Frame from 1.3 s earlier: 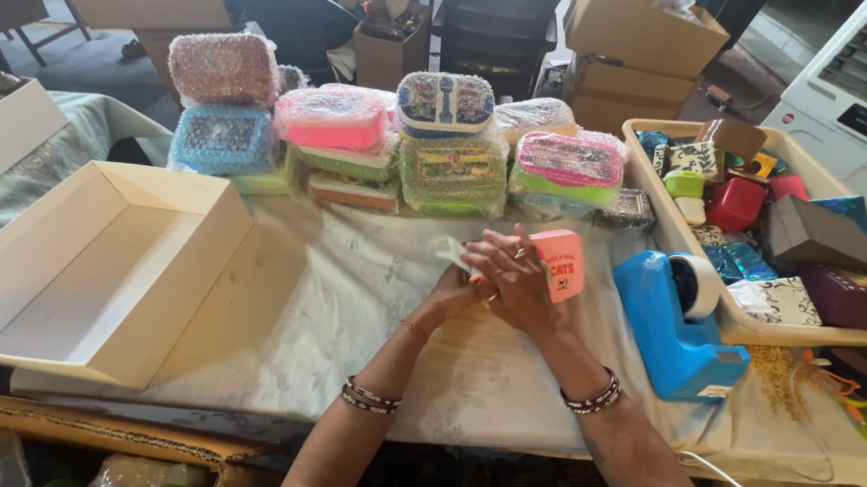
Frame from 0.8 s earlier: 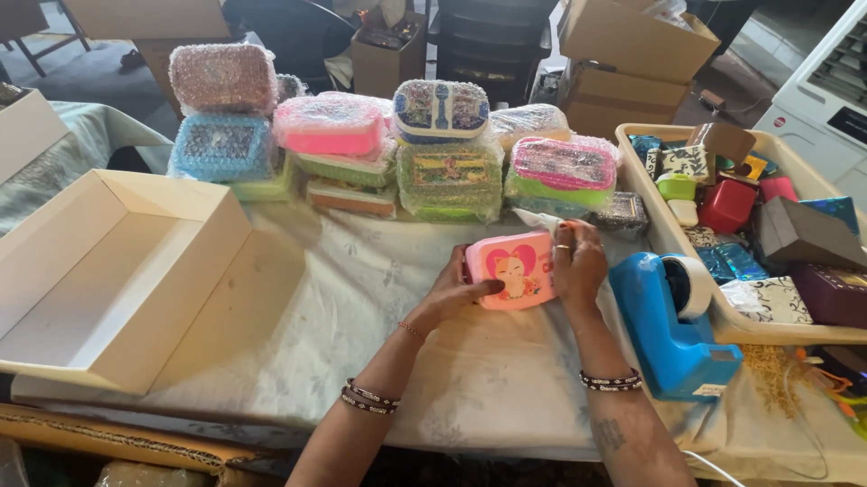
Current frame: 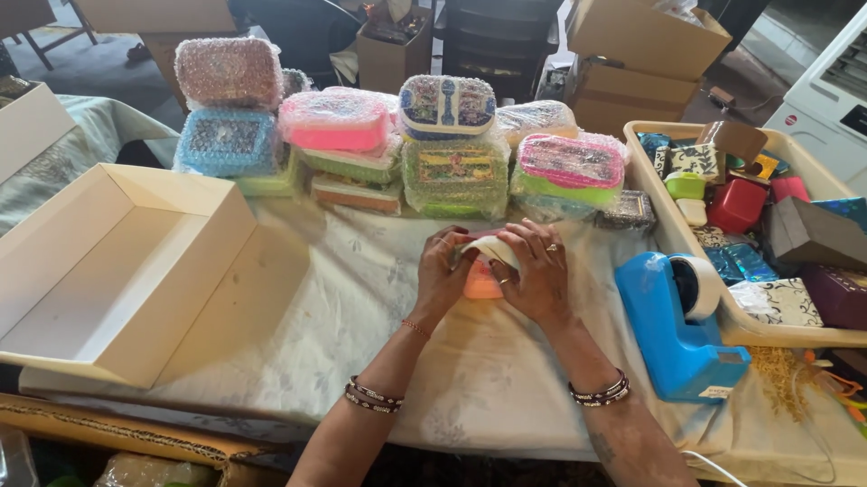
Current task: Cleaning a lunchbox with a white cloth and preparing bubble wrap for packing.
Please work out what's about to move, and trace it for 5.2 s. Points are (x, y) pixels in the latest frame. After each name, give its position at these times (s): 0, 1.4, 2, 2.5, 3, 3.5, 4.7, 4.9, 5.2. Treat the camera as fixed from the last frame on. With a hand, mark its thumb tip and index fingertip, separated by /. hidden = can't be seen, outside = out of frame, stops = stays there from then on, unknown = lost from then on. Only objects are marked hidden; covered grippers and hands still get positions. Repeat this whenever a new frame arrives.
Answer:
pink cat-print lunchbox: (499, 265) (510, 257) (521, 266) (522, 265) (523, 265) (493, 249) (506, 261) (481, 238) (512, 256)
white cloth: (492, 249) (547, 237) (490, 256) (543, 231) (542, 228) (542, 219) (531, 219) (532, 269) (555, 213)
left hand: (475, 250)/(471, 239) (487, 259)/(460, 224) (501, 283)/(488, 233) (501, 279)/(488, 230) (503, 281)/(492, 229) (468, 241)/(449, 214) (475, 250)/(465, 226) (449, 234)/(434, 218) (475, 250)/(470, 241)
right hand: (495, 261)/(502, 232) (543, 233)/(556, 225) (497, 254)/(499, 226) (560, 232)/(560, 216) (545, 228)/(549, 215) (556, 230)/(543, 222) (567, 229)/(537, 231) (548, 234)/(530, 229) (578, 226)/(563, 223)

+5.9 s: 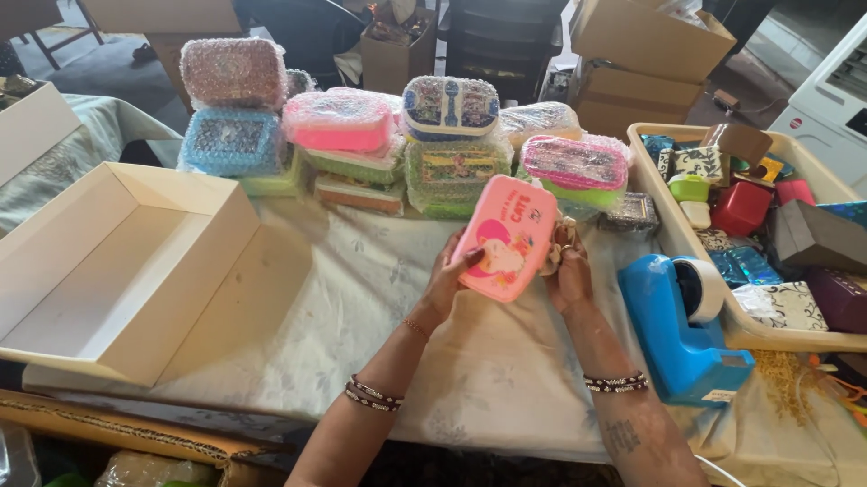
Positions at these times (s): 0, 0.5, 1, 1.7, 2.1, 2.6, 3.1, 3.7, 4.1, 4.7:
pink cat-print lunchbox: (505, 238) (486, 218) (521, 262) (536, 271) (529, 269) (539, 264) (529, 268) (538, 263) (522, 269) (507, 233)
white cloth: (558, 243) (530, 256) (566, 229) (469, 262) (557, 221) (493, 253) (541, 227) (486, 258) (514, 241) (564, 255)
left hand: (480, 249)/(476, 226) (485, 257)/(460, 218) (486, 251)/(462, 224) (503, 284)/(496, 258) (510, 289)/(499, 242) (509, 298)/(481, 218) (515, 300)/(483, 220) (518, 296)/(502, 251) (514, 299)/(491, 249) (492, 257)/(460, 221)
right hand: (562, 233)/(556, 219) (511, 253)/(515, 232) (563, 232)/(566, 219) (483, 269)/(482, 245) (578, 227)/(578, 222) (486, 267)/(485, 242) (564, 233)/(561, 221) (502, 258)/(508, 237) (529, 241)/(530, 225) (575, 227)/(559, 227)

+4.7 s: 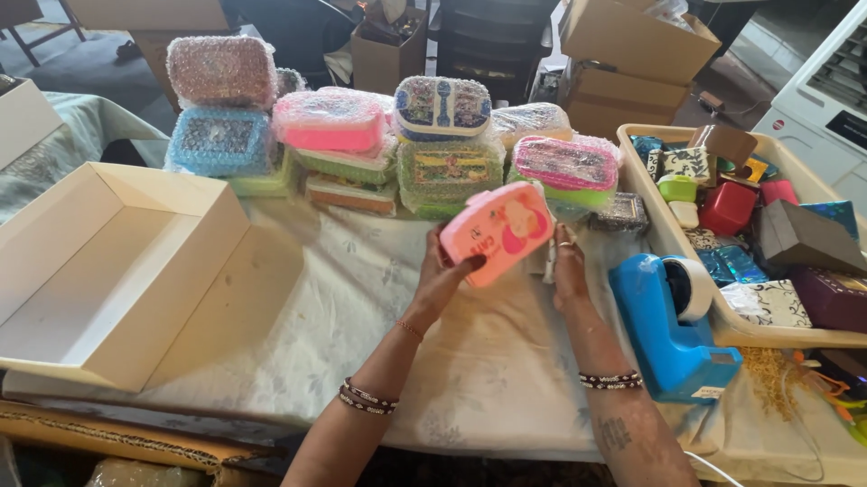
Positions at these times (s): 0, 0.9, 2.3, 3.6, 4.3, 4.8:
pink cat-print lunchbox: (497, 233) (480, 233) (472, 225) (511, 261) stops
white cloth: (553, 254) (530, 258) (525, 252) (471, 251) (551, 223) (447, 266)
left hand: (483, 258)/(450, 221) (465, 241)/(456, 228) (453, 229)/(449, 228) (475, 269)/(464, 252) (489, 274)/(468, 252) (473, 275)/(467, 273)
right hand: (564, 227)/(548, 227) (530, 237)/(512, 239) (514, 240)/(506, 239) (469, 269)/(489, 238) (563, 225)/(554, 234) (460, 278)/(455, 248)

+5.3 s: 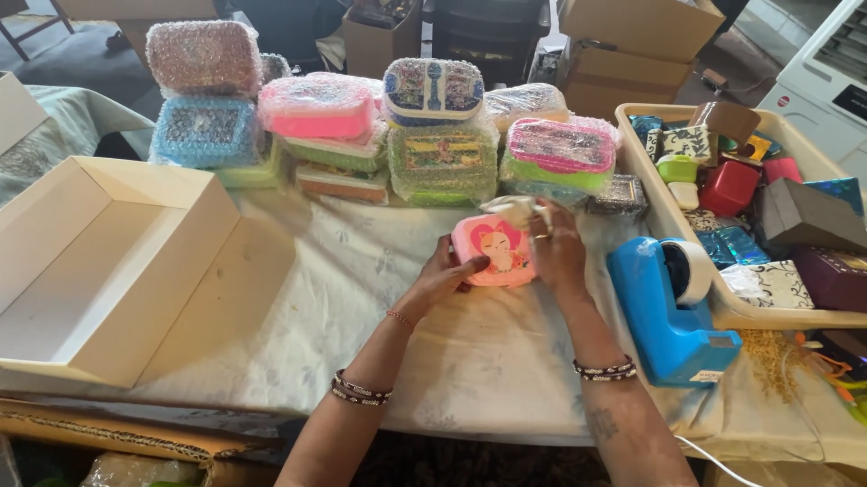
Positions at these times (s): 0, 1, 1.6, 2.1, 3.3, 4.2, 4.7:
white cloth: (519, 211) (528, 207) (444, 260) (509, 220) (530, 205) (528, 208) (446, 251)
left hand: (486, 257)/(465, 242) (488, 263)/(466, 240) (481, 272)/(470, 271) (489, 262)/(467, 241) (487, 261)/(464, 239) (486, 258)/(462, 232) (483, 262)/(471, 226)
right hand: (534, 218)/(536, 201) (551, 212)/(549, 204) (460, 266)/(457, 237) (528, 219)/(529, 202) (555, 215)/(554, 204) (548, 215)/(553, 200) (468, 271)/(462, 231)

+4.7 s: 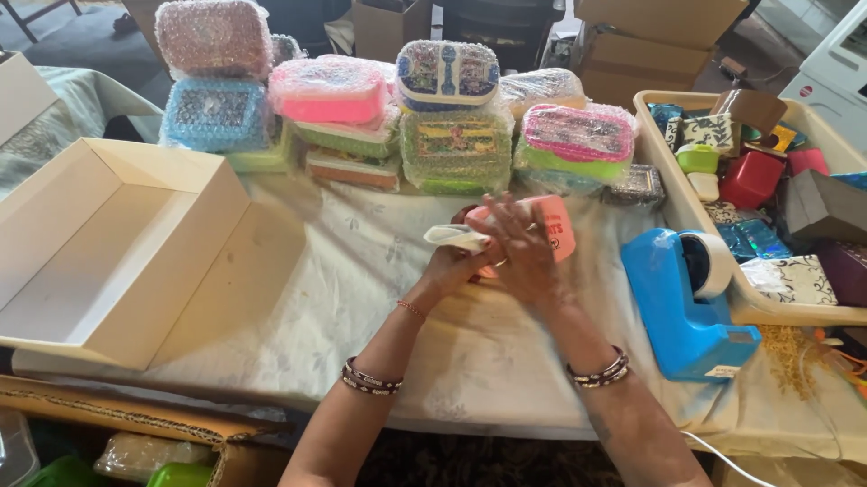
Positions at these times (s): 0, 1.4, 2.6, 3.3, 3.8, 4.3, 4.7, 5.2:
white cloth: (457, 238) (466, 207) (469, 216) (505, 192) (486, 209) (465, 215) (522, 187) (536, 181)
left hand: (492, 250)/(481, 214) (487, 236)/(485, 218) (481, 243)/(479, 210) (494, 231)/(481, 200) stops
right hand: (477, 259)/(473, 218) (483, 232)/(473, 197) (474, 251)/(473, 209) (509, 225)/(511, 187) (485, 243)/(485, 200) (472, 254)/(475, 204) (528, 215)/(536, 180) (536, 208)/(545, 176)

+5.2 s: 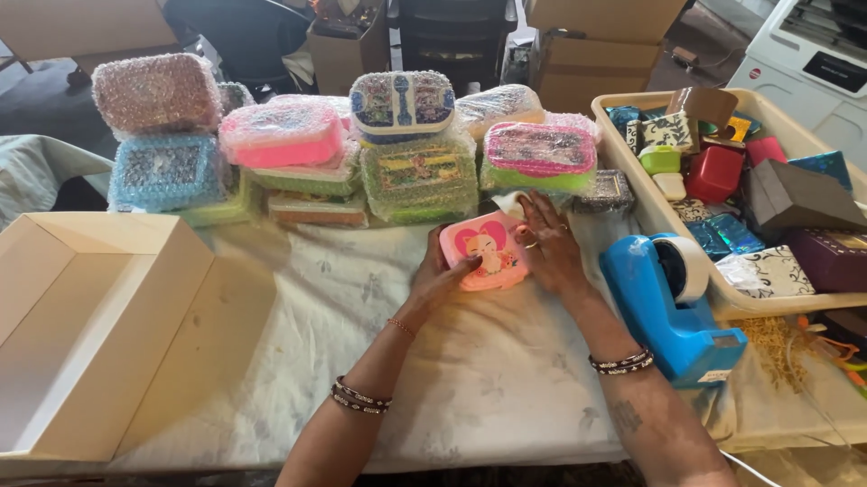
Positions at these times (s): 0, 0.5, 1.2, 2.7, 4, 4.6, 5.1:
white cloth: (511, 203) (487, 214) (505, 209) (461, 239) (502, 209) stops
right hand: (515, 229)/(520, 197) (495, 250)/(494, 210) (511, 236)/(516, 202) (467, 278)/(460, 229) (509, 239)/(509, 204) (510, 231)/(516, 198) (509, 236)/(509, 202)

